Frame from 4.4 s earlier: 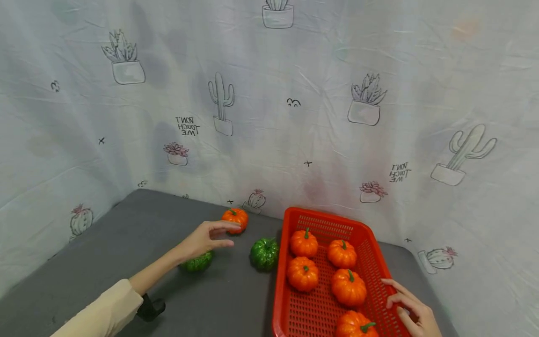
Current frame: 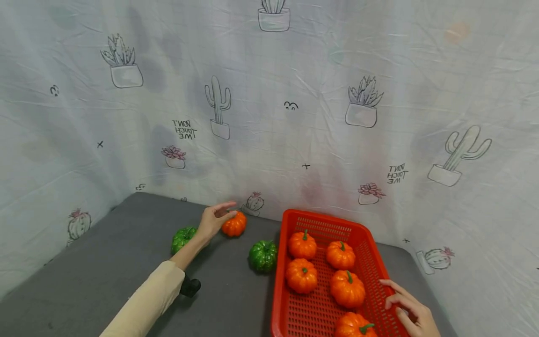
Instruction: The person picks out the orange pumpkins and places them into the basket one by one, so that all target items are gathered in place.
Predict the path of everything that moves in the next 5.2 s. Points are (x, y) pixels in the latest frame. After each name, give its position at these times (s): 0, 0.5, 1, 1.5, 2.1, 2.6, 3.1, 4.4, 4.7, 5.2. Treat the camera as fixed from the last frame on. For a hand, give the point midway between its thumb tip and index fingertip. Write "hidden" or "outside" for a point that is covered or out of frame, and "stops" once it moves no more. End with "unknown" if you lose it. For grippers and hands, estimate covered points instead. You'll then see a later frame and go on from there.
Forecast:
orange pumpkin: (233, 224) (233, 224) (233, 224) (233, 224) (234, 225) (235, 224) (235, 223) (234, 225) (239, 233) (248, 247)
left hand: (233, 209) (230, 212) (230, 210) (235, 215) (239, 220) (242, 222) (241, 219) (242, 219) (246, 228) (257, 244)

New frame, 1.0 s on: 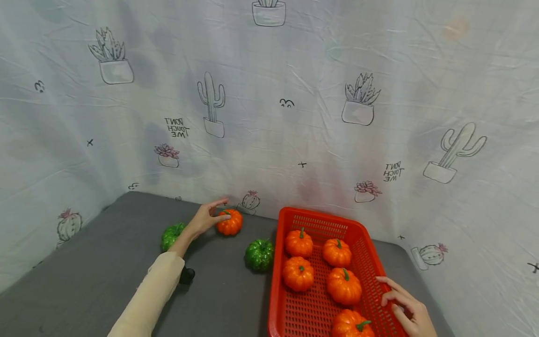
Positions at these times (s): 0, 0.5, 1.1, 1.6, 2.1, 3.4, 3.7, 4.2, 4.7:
orange pumpkin: (229, 223) (229, 223) (230, 224) (231, 223) (231, 222) (230, 225) (235, 233) (244, 247) (263, 264)
left hand: (225, 210) (230, 214) (235, 219) (237, 222) (237, 218) (238, 219) (243, 228) (254, 244) (274, 260)

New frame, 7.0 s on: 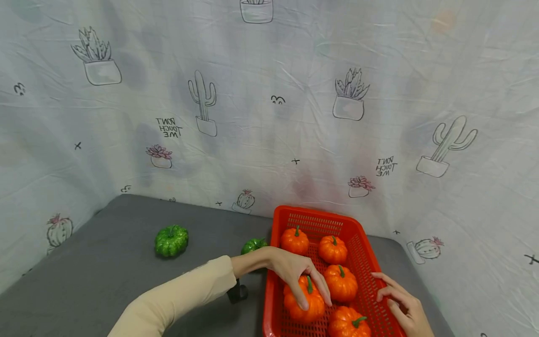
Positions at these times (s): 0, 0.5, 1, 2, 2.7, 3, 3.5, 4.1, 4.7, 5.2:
orange pumpkin: (305, 301) (304, 308) (302, 314) (307, 305) (304, 301) (303, 304) (300, 308) (297, 314) stops
left hand: (316, 306) (315, 315) (312, 323) (314, 309) (309, 303) (307, 305) (304, 310) (300, 315) (298, 320) (298, 322)

